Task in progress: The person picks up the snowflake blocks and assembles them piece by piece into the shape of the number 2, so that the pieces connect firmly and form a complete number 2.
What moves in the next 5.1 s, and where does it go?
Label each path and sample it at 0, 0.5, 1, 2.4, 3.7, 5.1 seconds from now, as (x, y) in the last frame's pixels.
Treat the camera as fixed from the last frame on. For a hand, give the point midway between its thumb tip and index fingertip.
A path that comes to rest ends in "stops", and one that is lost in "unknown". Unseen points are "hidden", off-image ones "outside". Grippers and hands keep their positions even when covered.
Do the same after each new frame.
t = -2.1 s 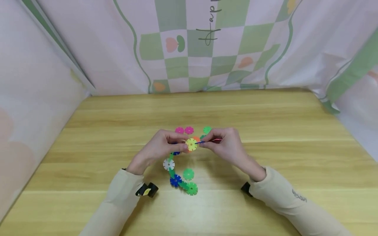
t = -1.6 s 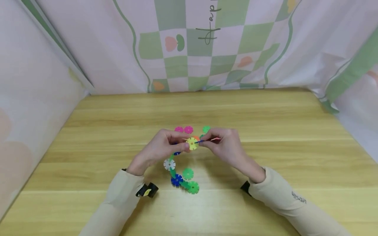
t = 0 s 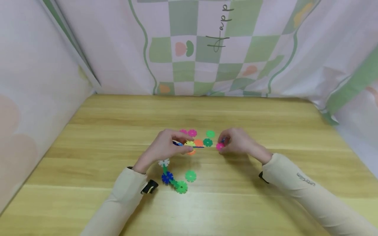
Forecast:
yellow snowflake block: (190, 144) (190, 144) (188, 143) (189, 147) (184, 145) (180, 144)
dark blue snowflake block: (198, 147) (199, 147) (197, 146) (198, 150) (193, 145) (189, 143)
pink snowflake block: (220, 146) (221, 147) (217, 142) (205, 150) (200, 144) (196, 141)
right hand: (228, 148) (229, 148) (226, 141) (214, 148) (219, 138) (231, 138)

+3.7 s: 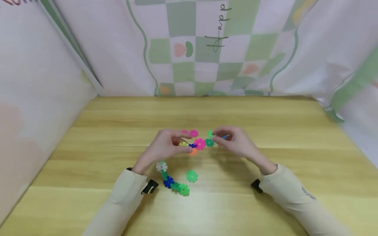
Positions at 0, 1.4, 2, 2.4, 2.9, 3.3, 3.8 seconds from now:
chain of connected snowflake blocks: (162, 167) (159, 167) (159, 168) (160, 169) (159, 170) (161, 176) (160, 178)
yellow snowflake block: (184, 145) (180, 144) (180, 145) (181, 147) (181, 151) (181, 157) (180, 157)
light blue snowflake block: (224, 138) (224, 139) (208, 140) (207, 141) (206, 143) stops
right hand: (220, 138) (232, 138) (216, 139) (216, 141) (215, 144) (214, 145) (212, 146)

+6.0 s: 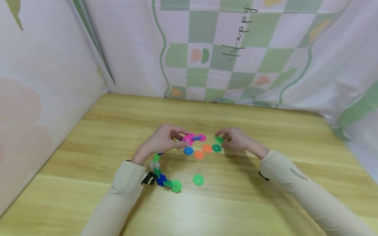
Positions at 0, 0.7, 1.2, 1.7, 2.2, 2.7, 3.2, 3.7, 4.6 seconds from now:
pink snowflake block: (189, 140) (188, 139) (189, 139) (190, 141) (192, 144) (193, 146) (195, 148) stops
light blue snowflake block: (197, 138) (196, 138) (196, 138) (198, 140) (201, 142) (202, 146) (204, 148) stops
light green snowflake block: (219, 140) (219, 139) (219, 139) (219, 139) (213, 141) (211, 145) (214, 147) stops
left hand: (199, 141) (197, 140) (198, 141) (200, 142) (202, 144) (203, 147) stops

